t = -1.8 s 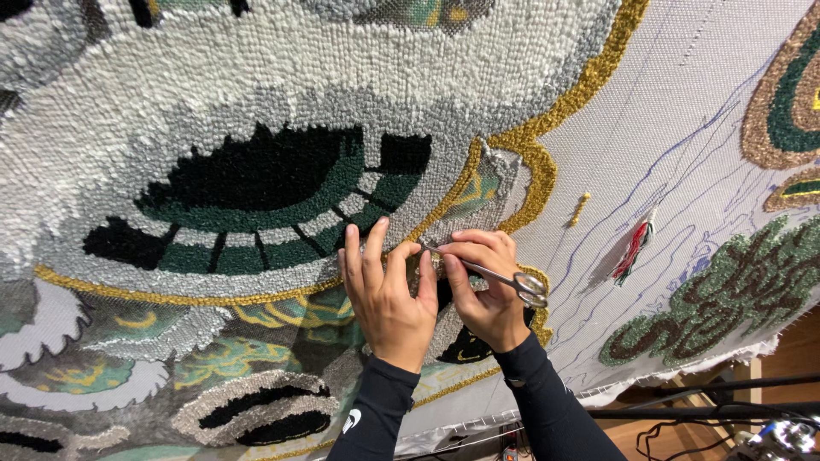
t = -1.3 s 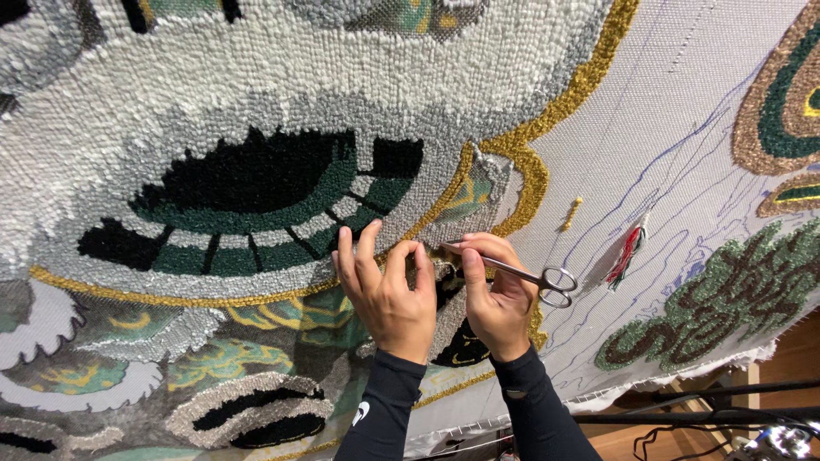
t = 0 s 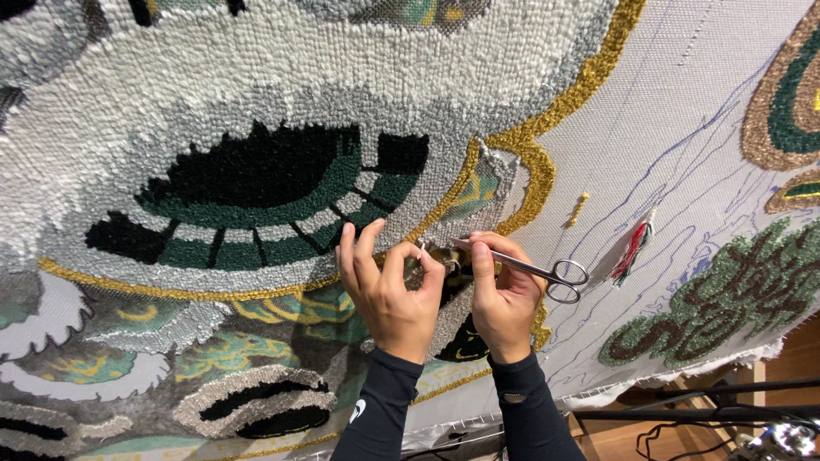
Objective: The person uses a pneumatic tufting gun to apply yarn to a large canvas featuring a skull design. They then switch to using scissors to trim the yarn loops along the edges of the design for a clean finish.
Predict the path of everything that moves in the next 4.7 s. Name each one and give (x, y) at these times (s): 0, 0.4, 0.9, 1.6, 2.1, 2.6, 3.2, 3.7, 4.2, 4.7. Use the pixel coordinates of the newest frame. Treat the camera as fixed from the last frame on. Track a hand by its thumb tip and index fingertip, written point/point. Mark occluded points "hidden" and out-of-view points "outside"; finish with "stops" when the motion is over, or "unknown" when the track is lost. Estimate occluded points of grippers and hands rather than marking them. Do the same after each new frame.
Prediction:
small silver scissors: (523, 265) (509, 267) (500, 267) (491, 264) (488, 261) (491, 267) (487, 265) (489, 267) (492, 266) (495, 264)
left hand: (423, 254)/(413, 259) (428, 273)/(414, 285) (427, 265)/(415, 254) (418, 246)/(421, 212) stops
right hand: (478, 249)/(475, 237) (468, 251)/(465, 242) (454, 250)/(454, 242) (444, 245)/(445, 235) (443, 242)/(444, 232) (448, 245)/(447, 237) (442, 244)/(442, 235) (444, 244)/(443, 237) stops

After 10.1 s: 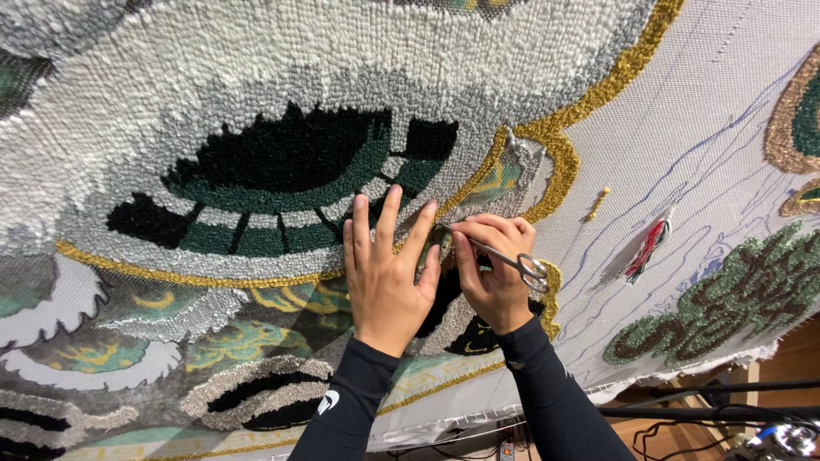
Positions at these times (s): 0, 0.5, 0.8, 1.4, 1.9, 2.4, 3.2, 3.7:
small silver scissors: (501, 256) (504, 262) (501, 259) (499, 255) (495, 258) (500, 259) (514, 258) (518, 257)
left hand: (435, 248)/(433, 205) (430, 230)/(427, 203) (432, 231)/(429, 205) (430, 226)/(427, 201) (431, 230)/(428, 203) (433, 228)/(429, 203) (441, 233)/(431, 203) (445, 226)/(445, 190)

